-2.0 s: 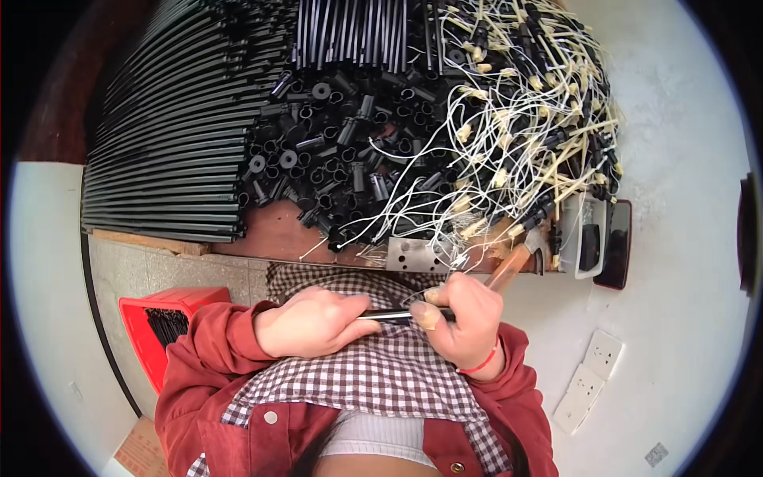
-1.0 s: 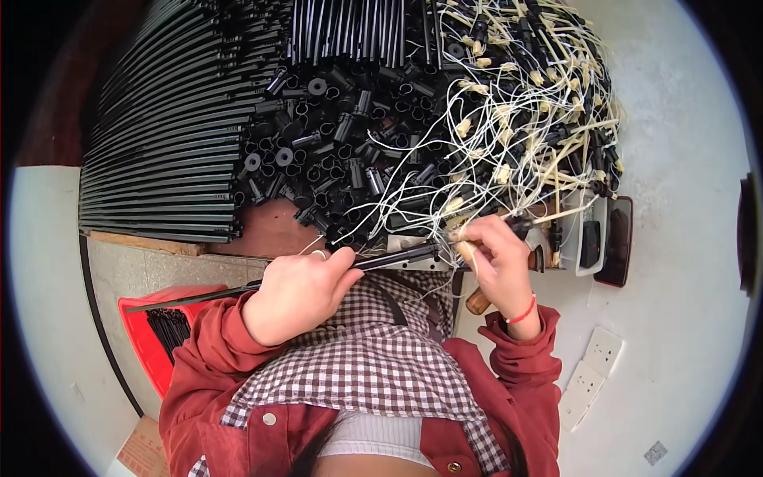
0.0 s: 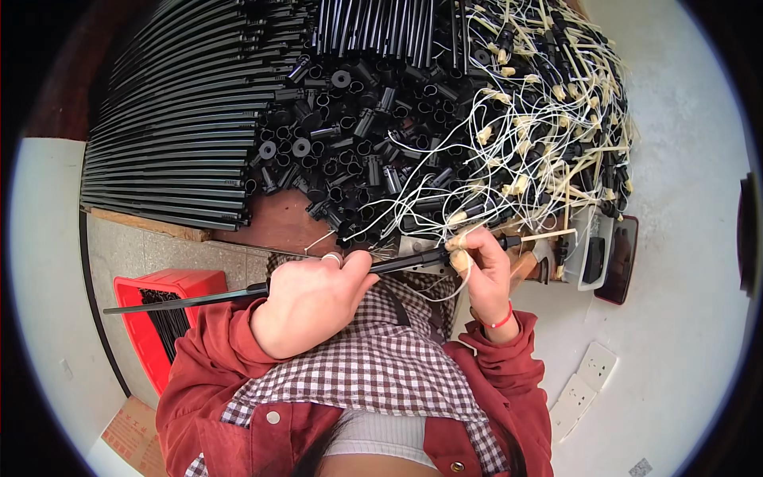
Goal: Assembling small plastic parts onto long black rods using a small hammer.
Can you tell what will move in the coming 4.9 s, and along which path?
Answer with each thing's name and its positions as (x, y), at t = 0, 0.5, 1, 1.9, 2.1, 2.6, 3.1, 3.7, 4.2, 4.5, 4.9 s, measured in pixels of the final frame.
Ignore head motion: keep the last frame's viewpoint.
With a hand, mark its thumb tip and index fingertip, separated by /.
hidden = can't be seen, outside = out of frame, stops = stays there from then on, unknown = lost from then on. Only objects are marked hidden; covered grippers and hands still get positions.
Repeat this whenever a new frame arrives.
small claw hammer with wooden handle: (520, 270) (520, 270) (520, 270) (498, 319) (565, 309) (539, 282) (539, 282) (539, 282) (539, 282) (539, 282) (535, 267)
long black rod: hidden hidden (295, 282) (283, 275) (289, 268) (298, 270) (299, 272) (295, 272) (285, 276) (288, 278) (292, 281)
right hand: (452, 256)/(451, 246) (485, 265)/(480, 247) (620, 212)/(634, 182) (487, 327)/(504, 299) (560, 319)/(539, 308) (451, 309)/(451, 299) (431, 290)/(430, 282) (463, 302)/(460, 284) (469, 263)/(459, 249) (454, 269)/(450, 255) (506, 287)/(525, 258)

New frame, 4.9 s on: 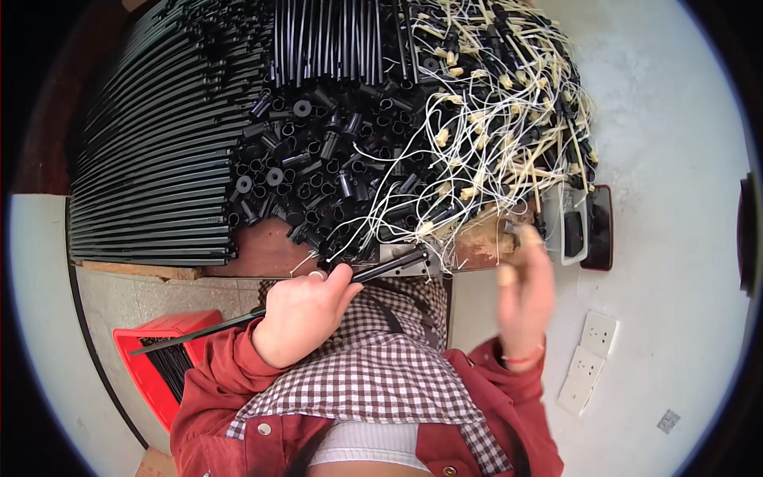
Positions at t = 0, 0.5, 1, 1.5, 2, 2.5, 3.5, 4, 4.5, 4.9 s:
small claw hammer with wooden handle: (515, 253) (546, 374) (520, 274) (533, 282) (508, 261) stops
long black rod: (286, 303) (279, 295) (289, 299) (287, 293) (458, 216) outside hidden hidden hidden hidden
cream and black plastic insert with cord: hidden hidden hidden hidden hidden (544, 146) (321, 272) (333, 300) (351, 330) (340, 354)
black plastic end cap: (412, 258) (414, 260) (425, 270) (420, 267) (659, 101) hidden hidden hidden hidden hidden
left hand: (350, 284)/(332, 283) (349, 283)/(330, 282) (348, 285)/(330, 280) (345, 291)/(343, 273) (310, 341)/(318, 321) (399, 55)/(385, 59) (356, 301)/(371, 255) (360, 299)/(373, 281) (379, 349)/(371, 320) (183, 143)/(181, 126)
right hand: (490, 277)/(503, 246) (475, 331)/(487, 296) (515, 299)/(508, 284) (516, 309)/(517, 277) (644, 168)/(637, 130) (552, 227)/(529, 220) (450, 295)/(441, 297) (397, 291)/(413, 293) (379, 334)/(376, 317) (391, 361)/(377, 348)

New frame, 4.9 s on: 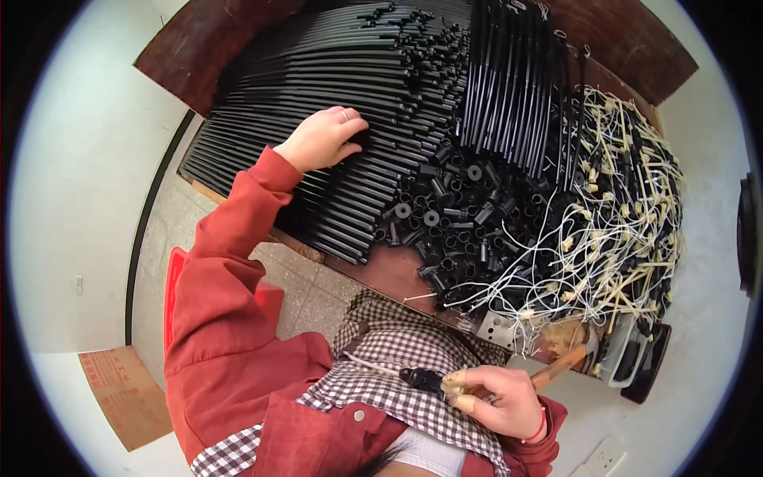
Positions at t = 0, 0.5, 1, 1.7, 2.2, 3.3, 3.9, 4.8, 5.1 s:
long black rod: (328, 128) (335, 132) (422, 325) (419, 351) (388, 324) (406, 329) (400, 318) (395, 324) (391, 321)
cream and black plastic insert with cord: (420, 379) (604, 365) (549, 359) (512, 379) (477, 312) hidden hidden hidden hidden
black plastic end cap: hidden hidden hidden hidden (512, 241) (492, 355) (508, 330) stops
left hand: (355, 145)/(360, 130) (385, 144)/(386, 130) (456, 338)/(491, 318) (444, 348)/(451, 331) (408, 334)/(408, 322) (430, 345)/(420, 334) (441, 329)/(435, 322) stops
right hand: (457, 401)/(453, 387) (639, 412)/(645, 383) (578, 374)/(584, 352) (498, 391)/(515, 368) (511, 245)/(520, 231) (562, 335)/(567, 329) (527, 349)/(530, 339) (569, 381)/(591, 369) (557, 372)/(579, 350)

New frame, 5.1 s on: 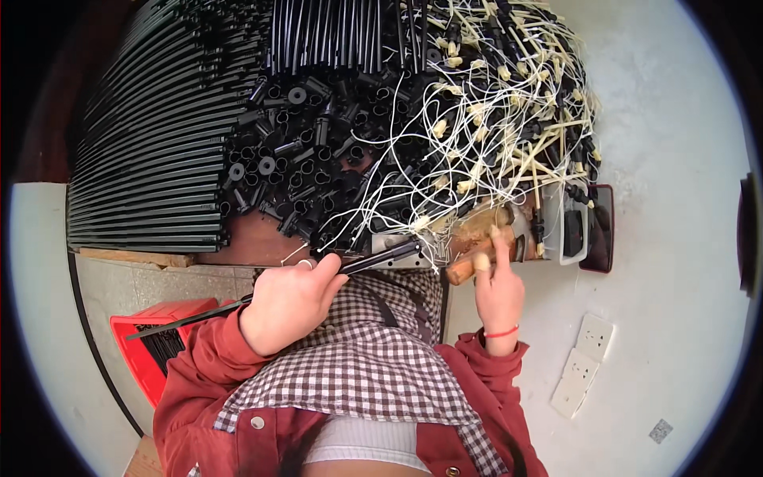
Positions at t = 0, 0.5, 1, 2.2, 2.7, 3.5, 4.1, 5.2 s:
small claw hammer with wooden handle: (479, 258) (480, 302) (518, 276) (490, 268) stops
long black rod: (280, 293) (275, 287) (287, 295) outside hidden hidden hidden hidden
cream and black plastic insert with cord: hidden hidden hidden (585, 169) (394, 329) (337, 263) (334, 321) (504, 236)
black plastic end cap: (407, 248) (406, 249) (423, 272) hidden hidden hidden hidden hidden
left hand: (333, 279)/(324, 272) (336, 276)/(322, 273) (340, 304)/(344, 279) (411, 34)/(390, 26) (401, 333)/(401, 326) (354, 269)/(381, 232) (343, 319)/(347, 303) (181, 104)/(171, 90)
right hand: (495, 268)/(509, 236) (458, 324)/(465, 287) (501, 305)/(500, 277) (537, 223)/(537, 202) (508, 243)/(470, 253) (459, 261)/(443, 253) (381, 292)/(388, 284) (578, 273)/(571, 245)

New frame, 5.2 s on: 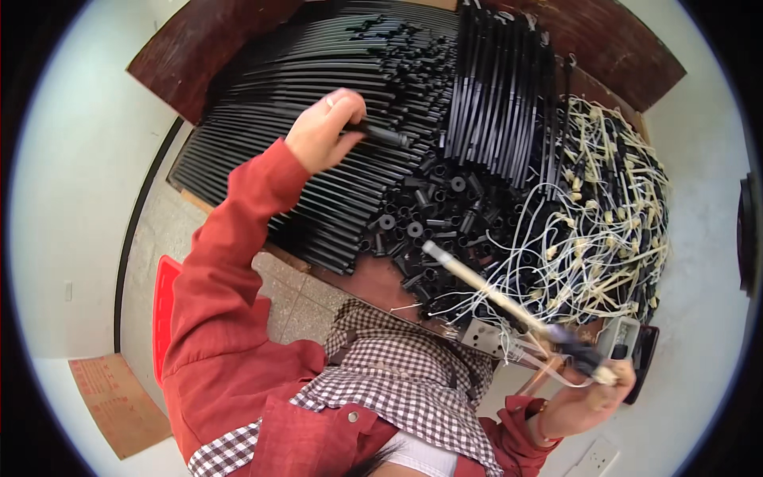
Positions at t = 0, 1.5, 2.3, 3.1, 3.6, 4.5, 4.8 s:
long black rod: (322, 119) (345, 303) (387, 344) (389, 361) (398, 363) (331, 317) (342, 320)
cream and black plastic insert with cord: (570, 346) (634, 400) (467, 351) (472, 370) (470, 377) (387, 299) (410, 310)
left hand: (362, 136)/(362, 121) (394, 332)/(420, 296) (440, 361)/(468, 334) (434, 374)/(457, 362) (431, 377)/(459, 362) (337, 328)/(342, 321) (356, 329)/(357, 321)
right hand: (611, 384)/(612, 364) (649, 446)/(673, 418) (479, 358)/(486, 336) (474, 377)/(480, 344) (456, 387)/(457, 365) (415, 276)/(409, 267) (457, 269)/(454, 255)

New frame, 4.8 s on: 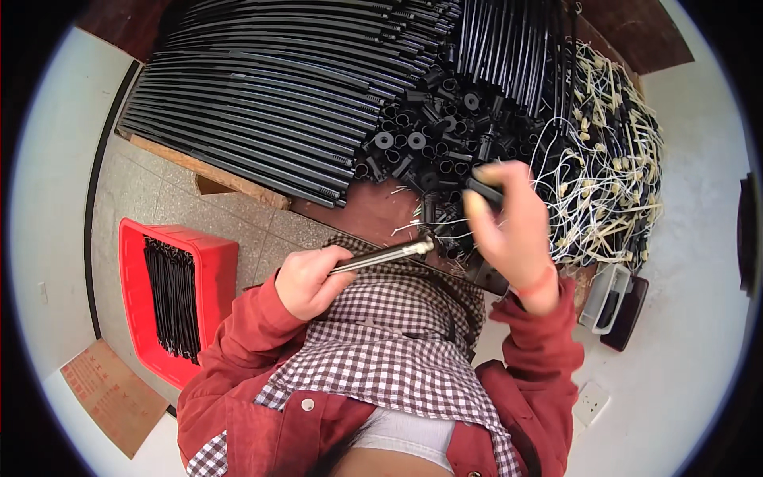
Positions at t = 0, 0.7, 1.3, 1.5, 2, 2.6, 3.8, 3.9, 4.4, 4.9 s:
small claw hammer with wooden handle: (551, 307) (551, 307) (551, 307) (551, 307) (551, 307) (551, 307) (573, 329) (569, 318) (582, 306) (582, 306)
long black rod: (334, 267) (362, 311) (289, 284) (313, 283) (380, 263) (376, 274) (381, 263) (433, 308) (516, 238) (532, 16)
cream and black plastic insert with cord: (528, 252) (528, 252) (528, 252) (528, 252) (528, 252) (528, 252) (528, 252) (528, 252) (515, 257) (593, 236)
black plastic end cap: (484, 191) (463, 315) (352, 263) (385, 278) (503, 276) (501, 278) (503, 288) (519, 348) (648, 199) hidden
left hand: (352, 275)/(352, 266) (380, 318)/(367, 306) (296, 289)/(290, 298) (325, 294)/(321, 295) (439, 276)/(433, 268) (438, 282)/(434, 273) (437, 280)/(448, 259) (450, 333)/(483, 293) (372, 303)/(370, 301) (525, 59)/(508, 41)
right hand: (475, 201)/(475, 184) (437, 310)/(453, 290) (398, 246)/(392, 235) (416, 258)/(412, 243) (522, 285)/(524, 276) (512, 285)/(516, 277) (576, 335)/(560, 325) (573, 318)/(565, 315) (545, 287)/(555, 278) (561, 308)/(565, 286)

